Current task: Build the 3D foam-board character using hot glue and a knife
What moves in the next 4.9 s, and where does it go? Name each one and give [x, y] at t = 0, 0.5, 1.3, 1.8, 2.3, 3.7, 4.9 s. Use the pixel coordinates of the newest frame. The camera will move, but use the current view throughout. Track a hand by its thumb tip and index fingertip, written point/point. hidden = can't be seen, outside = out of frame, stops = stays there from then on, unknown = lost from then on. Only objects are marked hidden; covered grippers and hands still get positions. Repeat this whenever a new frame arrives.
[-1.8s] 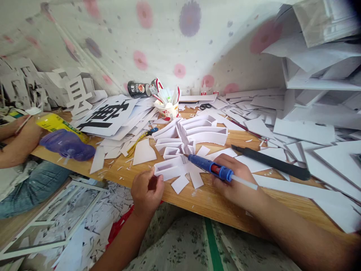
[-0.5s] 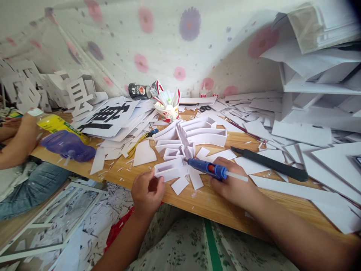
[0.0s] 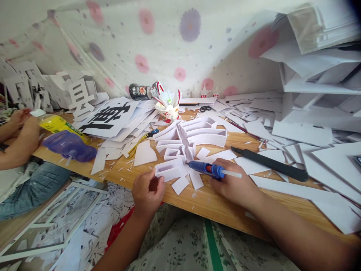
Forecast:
blue hot glue gun: [206, 169] [207, 167] [208, 167] [209, 166] [208, 167] [220, 159] [218, 161]
right hand: [213, 177]/[216, 178] [212, 176]/[215, 177] [214, 176]/[216, 177] [214, 175]/[217, 177] [215, 176]/[217, 177] [213, 171]/[214, 167] [212, 173]/[213, 167]

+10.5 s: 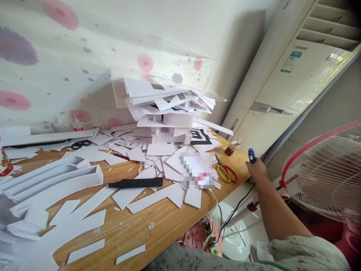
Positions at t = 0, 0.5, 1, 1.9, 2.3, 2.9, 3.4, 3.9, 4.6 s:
white 3D foam-board character: [37, 203] [37, 203] [37, 203] [24, 233] [34, 236] [62, 205] [56, 211] [49, 211] [49, 211]
long black knife: [136, 183] [136, 183] [136, 183] [136, 183] [131, 191] [154, 171] stops

